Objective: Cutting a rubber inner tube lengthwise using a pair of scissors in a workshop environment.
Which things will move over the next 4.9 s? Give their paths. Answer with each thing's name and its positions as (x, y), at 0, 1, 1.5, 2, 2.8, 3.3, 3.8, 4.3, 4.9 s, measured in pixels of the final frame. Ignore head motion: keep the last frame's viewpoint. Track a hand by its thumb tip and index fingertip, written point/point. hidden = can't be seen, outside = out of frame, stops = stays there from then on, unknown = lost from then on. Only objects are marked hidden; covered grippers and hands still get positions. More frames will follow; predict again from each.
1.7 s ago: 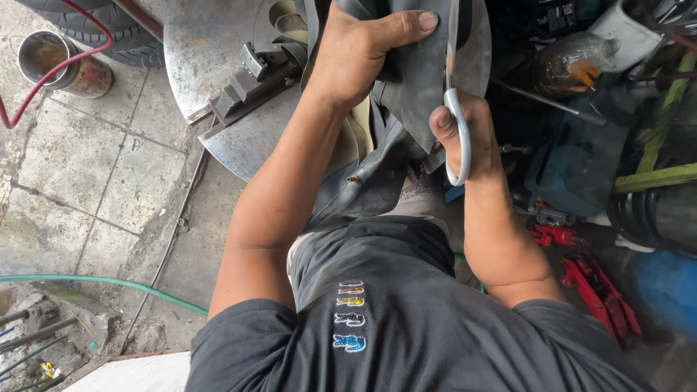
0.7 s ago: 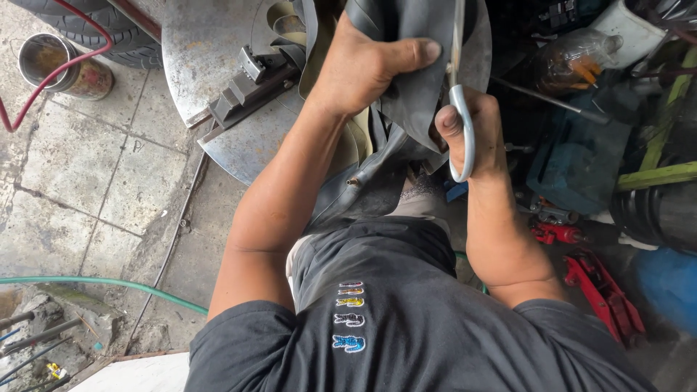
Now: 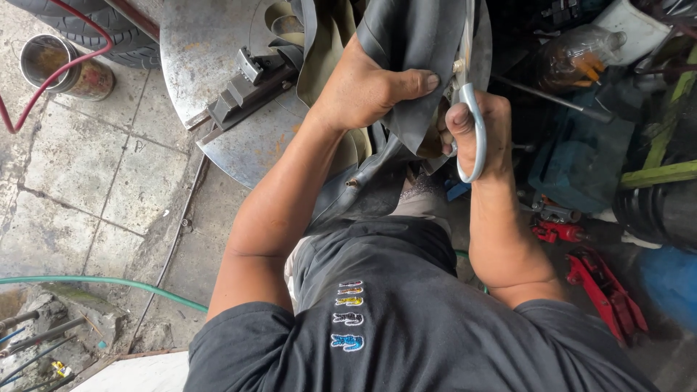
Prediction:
large scissors with gray handles: (463, 76) (461, 75) (457, 80) (449, 81) (432, 112) (404, 132) (351, 80) (374, 97) (366, 99)
dark gray rubber inner tube: (414, 57) (414, 70) (414, 79) (405, 81) (398, 100) (352, 68) (312, 110) (328, 107) (322, 111)
left hand: (435, 78)/(425, 33) (420, 122)/(415, 80) (361, 63)/(355, 66) (392, 47)/(389, 38) (413, 53)/(408, 61) (376, 76)/(366, 84) (292, 24)/(274, 25) (319, 49)/(314, 49) (313, 55)/(301, 59)
right hand: (453, 113)/(465, 132) (435, 108)/(438, 121) (427, 130)/(473, 128) (421, 129)/(471, 128) (407, 147)/(429, 148) (382, 157)/(375, 144) (340, 117)/(376, 130) (369, 122)/(393, 136) (355, 134)/(388, 143)

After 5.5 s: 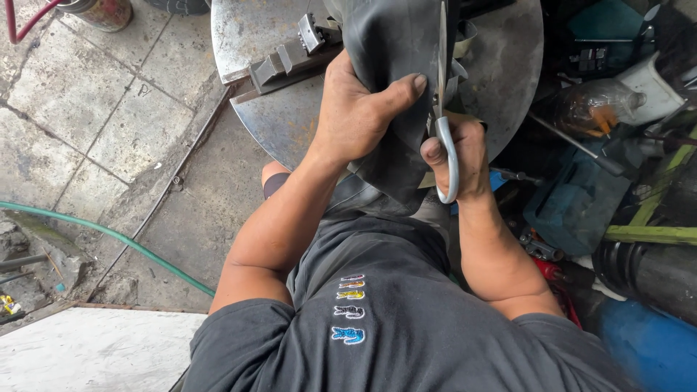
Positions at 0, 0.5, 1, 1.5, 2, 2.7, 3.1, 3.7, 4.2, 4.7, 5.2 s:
large scissors with gray handles: (440, 109) (439, 113) (438, 116) (438, 117) (440, 120) (451, 117) (446, 125) stops
dark gray rubber inner tube: (397, 63) (396, 78) (396, 89) (397, 99) (401, 109) (403, 110) (403, 117) (400, 123) (409, 93) (403, 96) (402, 95)
left hand: (420, 80)/(404, 69) (413, 111)/(395, 101) (402, 137)/(400, 122) (398, 173)/(399, 142) (399, 60)/(413, 57) (428, 50)/(419, 34) (421, 59)/(413, 30) (426, 94)/(421, 67) (430, 124)/(425, 107) (415, 136)/(417, 117) (409, 149)/(416, 131)
right hand: (425, 145)/(447, 152) (429, 149)/(424, 152) (421, 143)/(432, 168) (405, 144)/(413, 139) (414, 157)/(416, 144) (437, 147)/(442, 164) (442, 156)/(437, 163) (441, 157)/(439, 170) (441, 155)/(437, 163) (435, 142)/(438, 170) (436, 141)/(439, 169)

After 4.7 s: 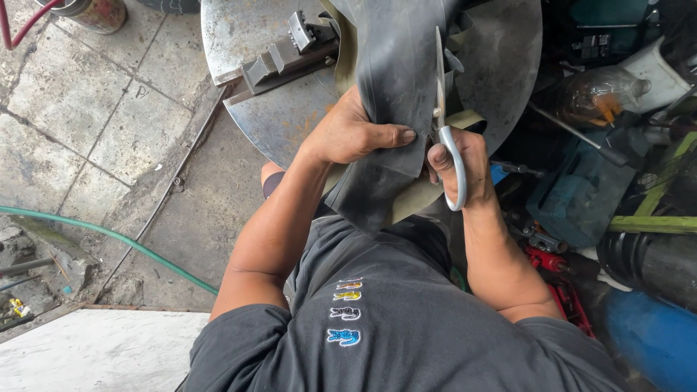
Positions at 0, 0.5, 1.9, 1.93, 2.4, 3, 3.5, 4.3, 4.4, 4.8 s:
large scissors with gray handles: (441, 120) (441, 119) (454, 111) (456, 112) (458, 113) (460, 116) (463, 113) (470, 122) (477, 125) (484, 116)
dark gray rubber inner tube: (396, 93) (396, 91) (411, 108) (412, 108) (415, 108) (416, 116) (417, 124) (429, 90) (433, 91) (433, 108)
left hand: (410, 133)/(411, 114) (404, 147)/(411, 127) (431, 49)/(429, 33) (432, 48)/(430, 33) (436, 45)/(437, 35) (435, 65)/(430, 51) (434, 86)/(431, 60) (434, 131)/(432, 118) (428, 138)/(440, 112) (450, 40)/(453, 30)
right hand: (430, 140)/(434, 167) (431, 138)/(436, 166) (428, 151)/(467, 158) (430, 151)/(469, 158) (432, 150)/(457, 162) (451, 153)/(456, 165) (454, 152)/(454, 158) (462, 160)/(471, 169) (465, 161)/(467, 169) (461, 154)/(476, 162)

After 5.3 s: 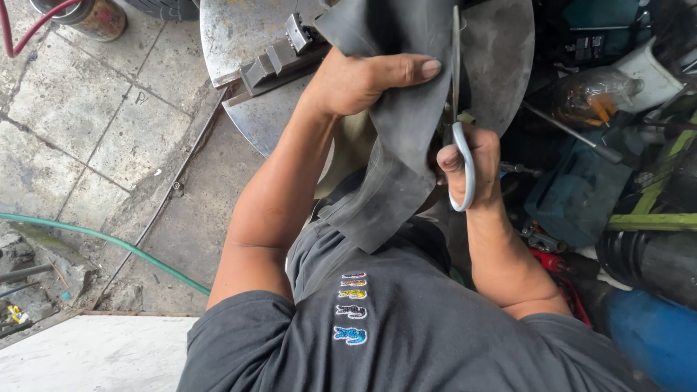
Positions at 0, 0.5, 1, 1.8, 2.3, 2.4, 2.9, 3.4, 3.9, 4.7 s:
large scissors with gray handles: (455, 117) (422, 129) (418, 128) (422, 132) (429, 107) (430, 102) (438, 74) (435, 80) stops
dark gray rubber inner tube: (408, 114) (370, 80) (366, 96) (374, 112) (385, 94) (388, 90) (401, 69) (399, 81) (400, 83) (395, 94)
left hand: (433, 71)/(436, 62) (396, 109)/(395, 111) (401, 146)/(396, 141) (285, 41)/(358, 41) unknown
right hand: (444, 155)/(465, 163) (423, 168)/(425, 180) (414, 156)/(411, 176) (399, 169)/(413, 174) unknown

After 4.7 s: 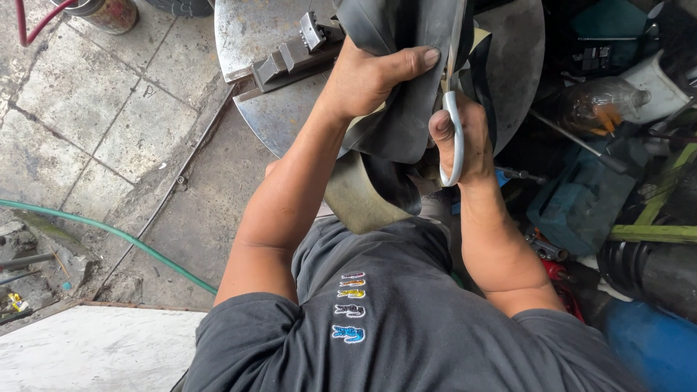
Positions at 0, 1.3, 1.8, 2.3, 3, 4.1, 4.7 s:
large scissors with gray handles: (448, 87) (432, 89) (439, 97) (447, 101) (449, 97) (440, 81) (437, 78)
dark gray rubber inner tube: (408, 98) (386, 76) (391, 93) (403, 91) (408, 95) (389, 118) (389, 72)
left hand: (434, 53)/(433, 34) (392, 125)/(392, 110) (308, 53)/(361, 60) (410, 13)/(406, 22) (431, 30)/(430, 25) (415, 78)/(405, 76) (407, 106)/(407, 95)
right hand: (437, 118)/(448, 128) (425, 111)/(425, 143) (410, 143)/(422, 139) (417, 135)/(445, 141) (436, 131)/(449, 144) (434, 118)/(438, 132) (432, 107)/(428, 133)

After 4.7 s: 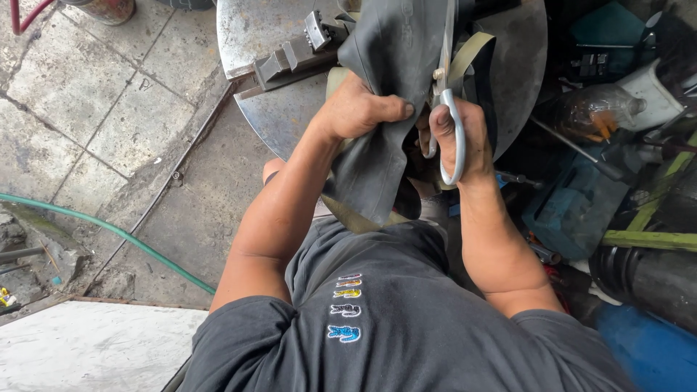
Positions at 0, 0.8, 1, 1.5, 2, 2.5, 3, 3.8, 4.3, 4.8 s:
large scissors with gray handles: (442, 82) (435, 103) (432, 106) (444, 102) (444, 104) (451, 104) (455, 107) (459, 112) (460, 106) (459, 102)
dark gray rubber inner tube: (394, 74) (392, 109) (392, 106) (398, 100) (391, 103) (395, 104) (400, 103) (402, 103) (414, 104) (412, 110)
left hand: (411, 109)/(411, 97) (304, 10)/(288, 39) outside/(367, 20) (425, 16)/(422, 19) (421, 32)/(411, 31) (434, 51)/(420, 40) (431, 49)/(425, 28) (429, 39)/(426, 12) (445, 53)/(435, 21) (443, 77)/(445, 51)
right hand: (438, 111)/(431, 136) (409, 148)/(456, 146) (410, 146)/(444, 147) (419, 139)/(458, 144) (434, 136)/(439, 149) (434, 138)/(442, 152) (453, 143)/(433, 143) (473, 150)/(434, 153) (452, 140)/(447, 144) (448, 138)/(444, 147)

